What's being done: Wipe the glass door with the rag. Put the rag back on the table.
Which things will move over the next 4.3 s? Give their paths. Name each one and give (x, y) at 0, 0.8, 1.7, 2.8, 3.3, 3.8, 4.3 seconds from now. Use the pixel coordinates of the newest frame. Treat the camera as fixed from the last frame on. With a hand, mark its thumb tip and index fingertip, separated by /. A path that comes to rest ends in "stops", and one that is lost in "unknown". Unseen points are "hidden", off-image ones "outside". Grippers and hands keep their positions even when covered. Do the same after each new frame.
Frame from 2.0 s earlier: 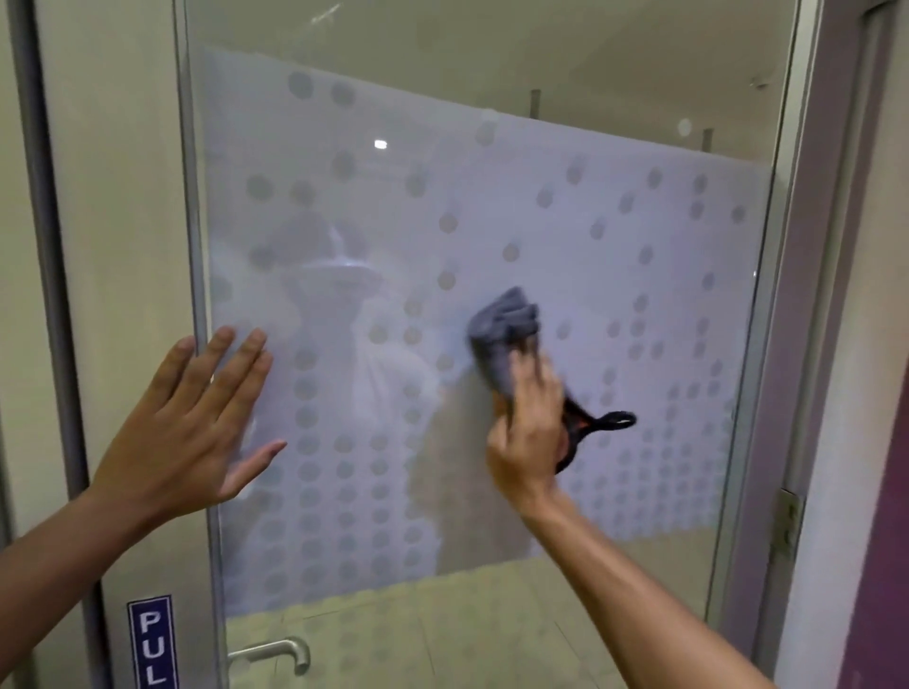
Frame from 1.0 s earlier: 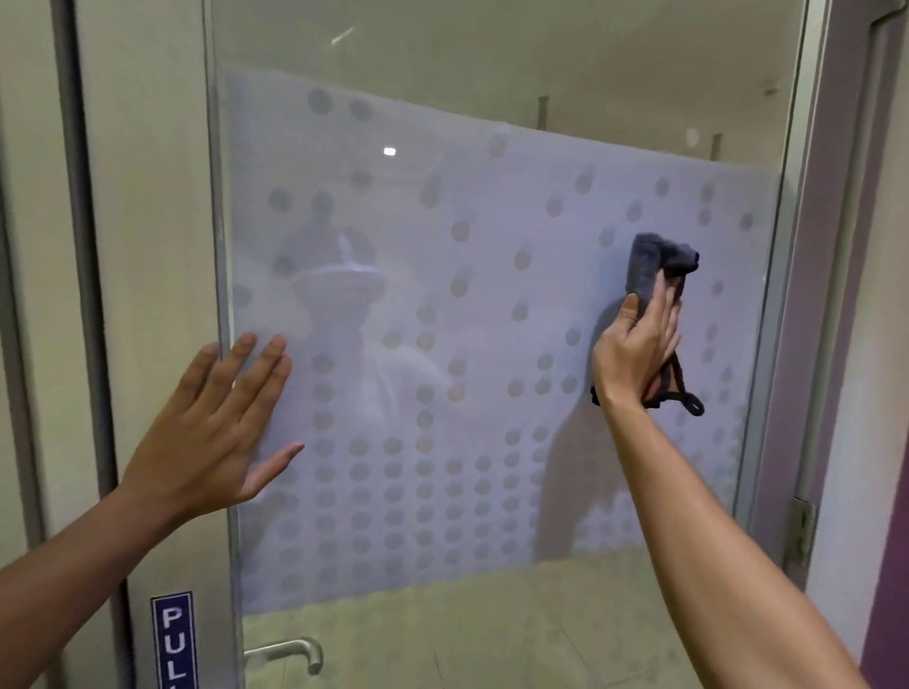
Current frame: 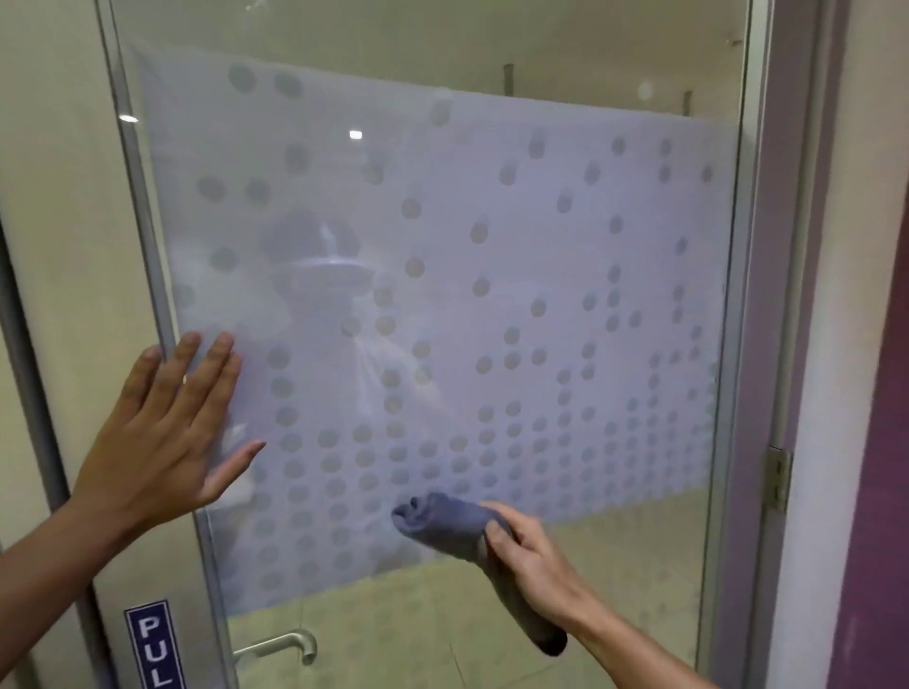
gray rag with black trim: (476, 547) (667, 342) (436, 495) outside outside outside hidden
left hand: (257, 430)/(226, 342) (249, 437)/(217, 350) (260, 430)/(226, 343) (217, 556)/(208, 458) outside/(183, 634) outside unknown
right hand: (477, 524)/(454, 517) (686, 327)/(683, 313) (436, 517)/(430, 484) outside/(326, 688) outside outside unknown

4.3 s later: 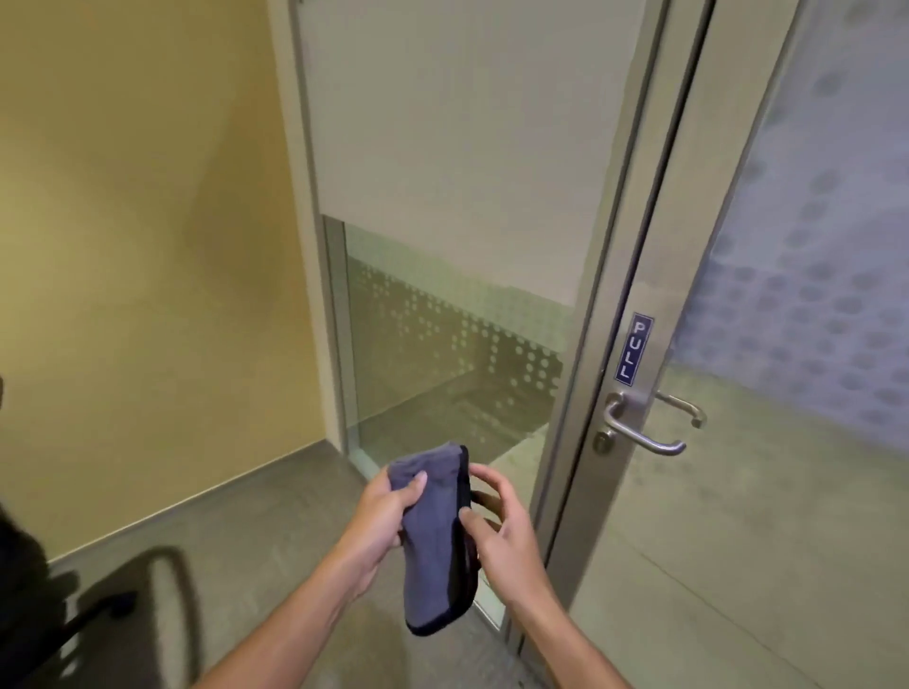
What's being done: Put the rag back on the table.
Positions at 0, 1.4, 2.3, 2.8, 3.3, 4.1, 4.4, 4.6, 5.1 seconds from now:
gray rag with black trim: (433, 537) outside outside outside outside outside outside outside outside
left hand: (426, 476)/(433, 469) outside outside outside outside outside outside outside outside
right hand: (466, 514)/(464, 470) outside outside outside outside outside outside outside outside

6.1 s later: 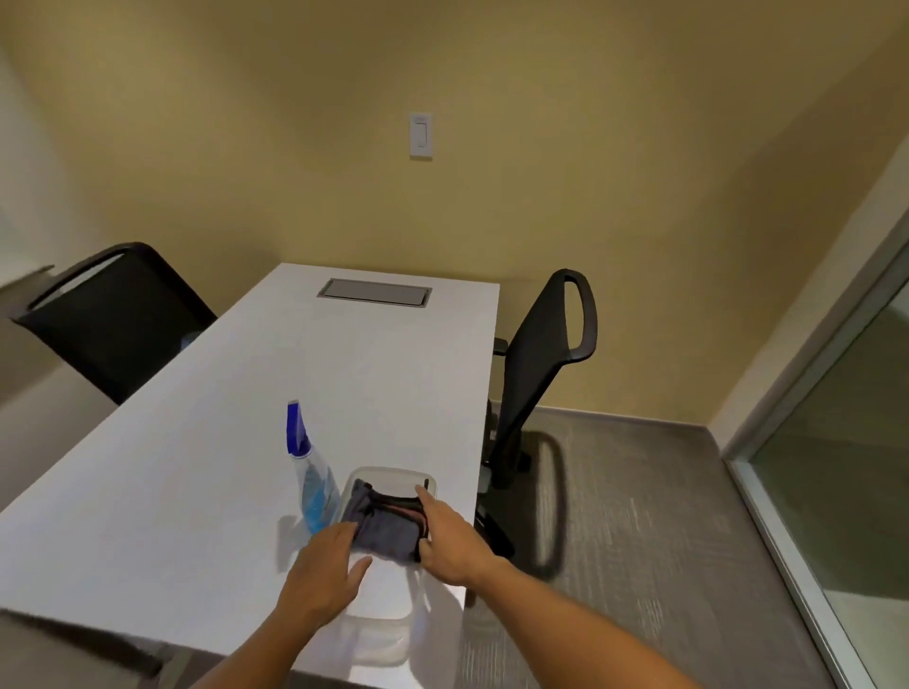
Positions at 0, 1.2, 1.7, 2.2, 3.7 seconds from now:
spray bottle with blue nozzle: (311, 475) (311, 473) (315, 468) (331, 449) (359, 557)
left hand: (373, 555)/(359, 526) (321, 564)/(325, 557) (323, 569)/(327, 563) stops
right hand: (425, 541)/(421, 484) (288, 482)/(307, 449) (301, 473)/(318, 447) (309, 453)/(339, 427) (329, 544)/(377, 538)

